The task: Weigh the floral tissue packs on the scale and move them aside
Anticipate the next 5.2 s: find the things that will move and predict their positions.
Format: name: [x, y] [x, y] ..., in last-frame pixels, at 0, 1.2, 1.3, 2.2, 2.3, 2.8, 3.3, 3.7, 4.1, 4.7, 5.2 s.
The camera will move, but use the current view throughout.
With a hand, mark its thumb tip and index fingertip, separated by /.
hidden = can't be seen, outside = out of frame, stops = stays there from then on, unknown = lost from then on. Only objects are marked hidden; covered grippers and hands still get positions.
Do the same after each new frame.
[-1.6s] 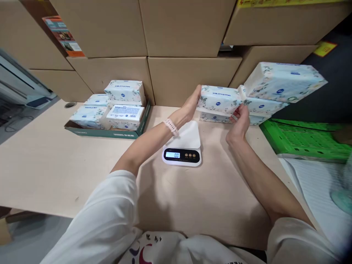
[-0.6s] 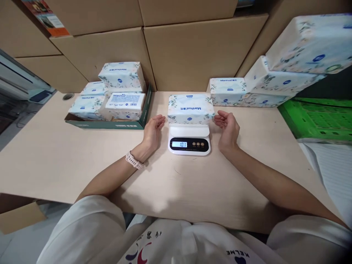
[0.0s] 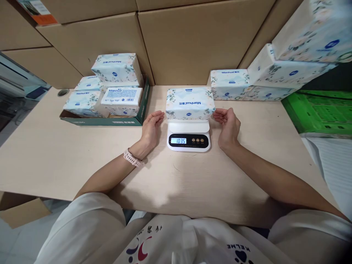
floral tissue pack: [190, 103] [190, 103] [190, 103] [190, 103] [190, 103] [184, 95] [120, 84] stops
floral tissue pack: [229, 84] [229, 84] [229, 84] [229, 84] [229, 84] [229, 84] [229, 84] [229, 84] [222, 86] [199, 87] [188, 109]
left hand: [160, 115]/[160, 114] [162, 126]/[161, 114] [161, 128]/[162, 114] [156, 113]/[161, 109] [154, 110]/[164, 106] [159, 107]/[161, 88] [105, 87]/[97, 85] [138, 81]/[129, 64] [206, 69]/[203, 72] [176, 90]/[183, 77] [166, 121]/[170, 110]
right hand: [236, 103]/[215, 112] [235, 103]/[214, 113] [236, 103]/[214, 113] [230, 107]/[214, 111] [229, 109]/[213, 109] [197, 119]/[207, 95] [139, 104]/[137, 86] [230, 94]/[239, 84] [242, 93]/[238, 91] [228, 91]/[216, 88] [228, 110]/[216, 112]

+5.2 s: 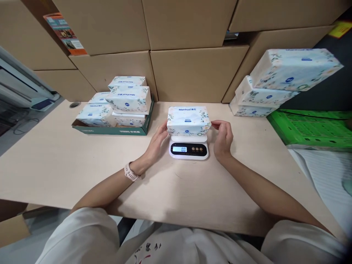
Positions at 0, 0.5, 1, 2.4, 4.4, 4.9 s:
floral tissue pack: [188, 121] [192, 121] [192, 121] [191, 120] [123, 70] [123, 70]
floral tissue pack: [294, 70] [294, 70] [294, 70] [294, 70] [290, 71] [210, 102]
left hand: [170, 130]/[173, 121] [159, 127]/[164, 124] [160, 129]/[163, 126] unknown
right hand: [222, 123]/[212, 124] [222, 121]/[212, 125] [226, 117]/[213, 125] [218, 122]/[208, 125] outside/[294, 53] [229, 117]/[219, 101]

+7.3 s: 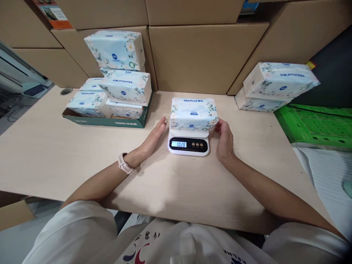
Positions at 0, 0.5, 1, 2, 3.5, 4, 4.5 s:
floral tissue pack: [193, 114] [193, 114] [193, 114] [110, 64] [100, 61] stops
floral tissue pack: [279, 81] [279, 81] [279, 81] [279, 81] hidden [193, 108] [192, 111]
right hand: [225, 120]/[211, 118] [225, 121]/[212, 118] [222, 120]/[212, 114] [116, 85]/[137, 58] unknown

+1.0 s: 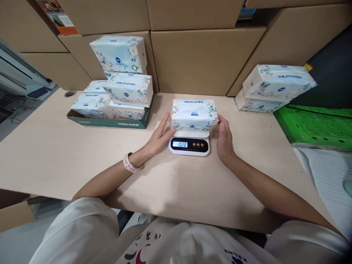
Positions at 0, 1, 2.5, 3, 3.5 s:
floral tissue pack: [194, 115] [114, 67] [105, 64] stops
floral tissue pack: [278, 83] [278, 83] hidden [194, 109] [192, 112]
left hand: [174, 129]/[171, 109] [96, 66]/[96, 57] unknown
right hand: [222, 120]/[212, 115] [119, 87]/[140, 61] unknown

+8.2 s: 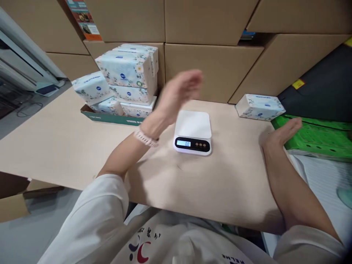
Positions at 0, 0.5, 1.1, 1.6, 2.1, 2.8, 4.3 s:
floral tissue pack: [260, 107] [253, 110] [221, 99] [197, 117] [197, 117] [197, 117] [58, 45]
right hand: [293, 115]/[291, 112] [300, 114]/[276, 114] [250, 105]/[245, 92] [225, 120]/[217, 112] [227, 123]/[216, 120] [227, 123]/[216, 120] [108, 107]/[110, 61]

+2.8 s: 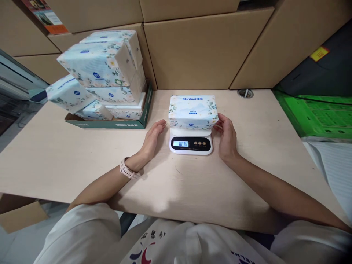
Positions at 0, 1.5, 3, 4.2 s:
floral tissue pack: [96, 65] [96, 65] [107, 61] [193, 113]
floral tissue pack: [193, 112] outside [57, 62] [57, 62]
right hand: [227, 117]/[215, 114] [78, 121]/[62, 61] [149, 87]/[154, 55] [230, 117]/[219, 115]

